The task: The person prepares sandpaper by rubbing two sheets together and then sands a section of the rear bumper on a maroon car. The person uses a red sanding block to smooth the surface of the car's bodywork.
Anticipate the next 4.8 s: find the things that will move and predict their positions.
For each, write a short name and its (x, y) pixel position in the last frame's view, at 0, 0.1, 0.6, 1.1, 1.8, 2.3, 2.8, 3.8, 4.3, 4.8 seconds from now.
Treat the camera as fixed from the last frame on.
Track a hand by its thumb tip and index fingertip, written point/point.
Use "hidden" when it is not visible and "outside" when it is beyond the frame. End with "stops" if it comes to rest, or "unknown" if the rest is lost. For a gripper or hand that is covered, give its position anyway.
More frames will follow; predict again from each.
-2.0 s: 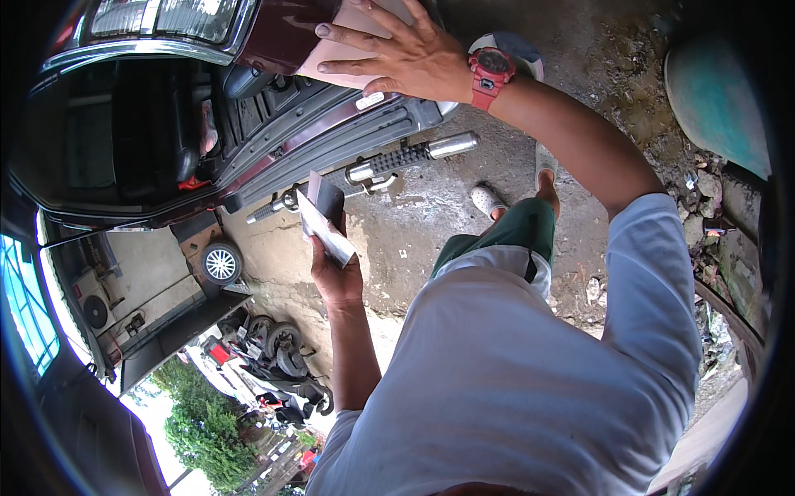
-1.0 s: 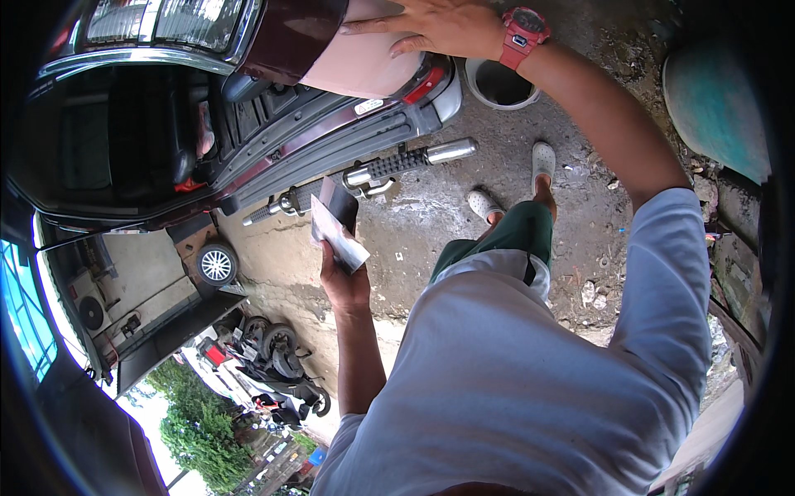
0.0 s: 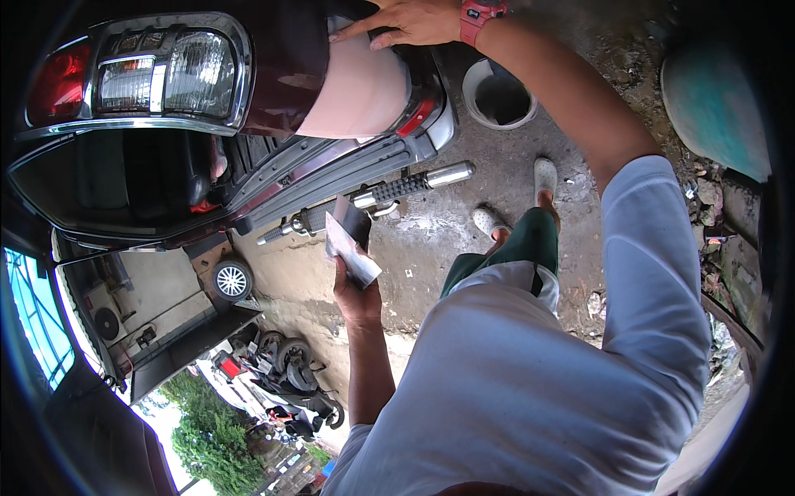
metal putty spreader with pink filler: (352, 252) (355, 250) (394, 234) (416, 155) (391, 187) (396, 224) (370, 228) (343, 212) (343, 220) (348, 232)
metal putty spreader with pink filler: (354, 221) (357, 217) (410, 181) (472, 121) (359, 21) (336, 45) (326, 51) (352, 9) (338, 80) (340, 26)
left hand: (335, 259)/(344, 241) (338, 256)/(346, 238) (374, 239)/(388, 216) (394, 159)/(390, 142) (363, 202)/(354, 180) (375, 239)/(372, 223) (350, 242)/(352, 225) (321, 228)/(321, 210) (323, 235)/(325, 219) (332, 247)/(334, 230)
right hand: (375, 43)/(334, 29) (372, 32)/(338, 1) (442, 173)/(427, 130) (492, 148)/(441, 139) (377, 29)/(329, 2) (366, 61)/(315, 37) (354, 66)/(305, 36) (371, 26)/(334, 2) (364, 91)/(317, 60) (367, 33)/(324, 22)

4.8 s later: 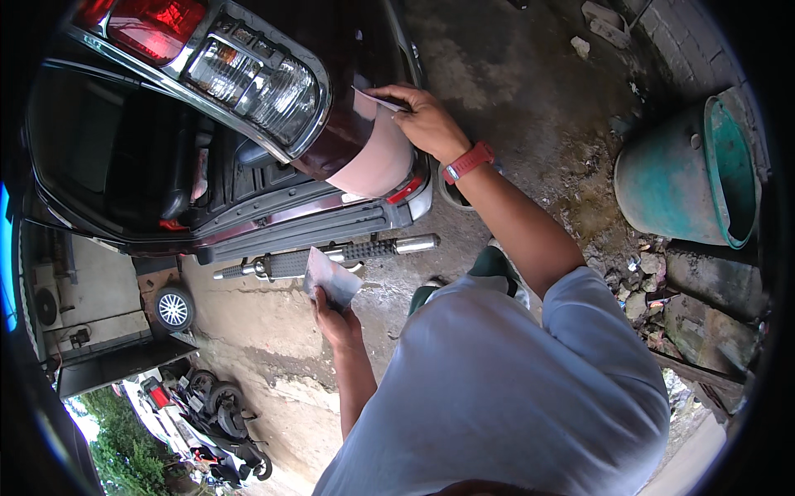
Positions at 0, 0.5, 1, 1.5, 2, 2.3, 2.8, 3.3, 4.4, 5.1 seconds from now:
metal putty spreader with pink filler: (330, 278) (326, 265) (327, 271) (325, 282) (323, 251) (330, 262) (326, 274) (374, 263) (403, 280) (421, 283)
metal putty spreader with pink filler: (381, 102) (385, 85) (373, 142) (379, 105) (431, 122) (401, 128) (364, 98) (456, 169) (448, 122) (397, 49)
left hand: (316, 288)/(317, 275) (307, 276)/(307, 262) (310, 280)/(314, 267) (310, 291)/(314, 279) (303, 262)/(305, 248) (313, 273)/(313, 258) (310, 284)/(310, 270) (356, 264)/(360, 247) (392, 281)/(399, 270) (407, 290)/(412, 278)
right hand: (400, 114)/(370, 94) (403, 97)/(380, 74) (386, 155)/(363, 123) (395, 119)/(369, 96) (427, 132)/(439, 96) (397, 144)/(409, 106) (375, 109)/(363, 76) (475, 169)/(471, 147) (450, 128)/(454, 103) (396, 61)/(398, 44)

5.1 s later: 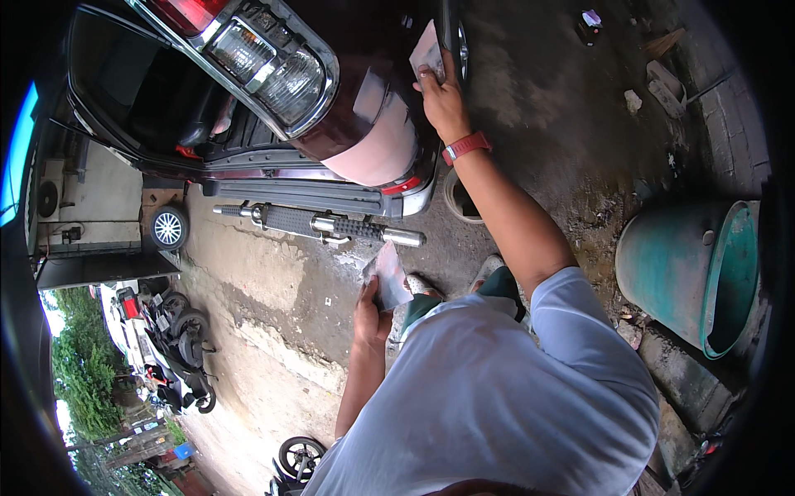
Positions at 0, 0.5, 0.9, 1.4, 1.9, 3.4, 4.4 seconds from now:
metal putty spreader with pink filler: (388, 277) (385, 274) (391, 262) (386, 257) (377, 281) (539, 171) (545, 20)
metal putty spreader with pink filler: (427, 55) (387, 149) (407, 78) (397, 119) (459, 105) (591, 215) (584, 55)
left hand: (372, 278)/(381, 270) (370, 274)/(380, 266) (372, 263)/(378, 254) (371, 263)/(374, 251) (362, 286)/(368, 278) (528, 164)/(531, 158) (554, 28)/(538, 25)
right hand: (421, 67)/(431, 50) (379, 159)/(390, 125) (398, 92)/(409, 67) (391, 136)/(400, 109) (456, 111)/(464, 90) (597, 225)/(601, 201) (590, 48)/(583, 53)

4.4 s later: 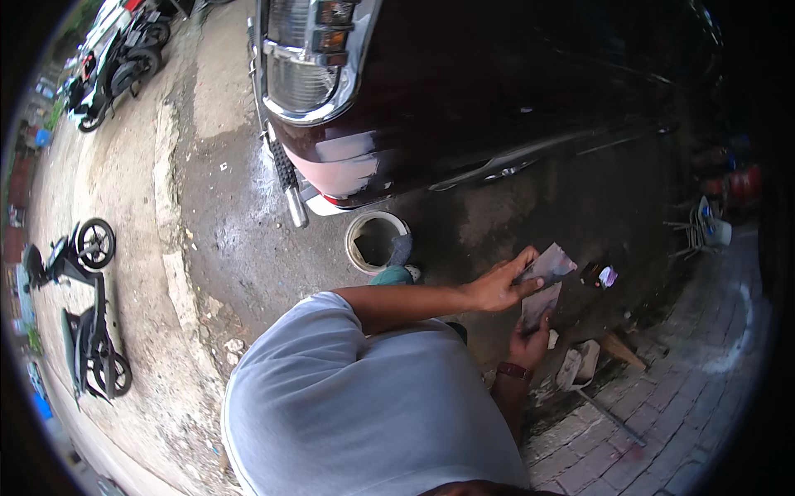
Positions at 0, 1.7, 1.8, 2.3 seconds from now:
metal putty spreader with pink filler: (547, 269) (620, 275) (620, 280) (628, 276)
metal putty spreader with pink filler: (540, 305) (639, 254) (622, 264) (643, 289)
left hand: (539, 281)/(538, 263) (619, 292)/(622, 274) (633, 296)/(625, 278) (626, 288)/(626, 265)
right hand: (549, 310)/(544, 303) (644, 264)/(634, 258) (634, 264)/(631, 242) (645, 292)/(635, 280)

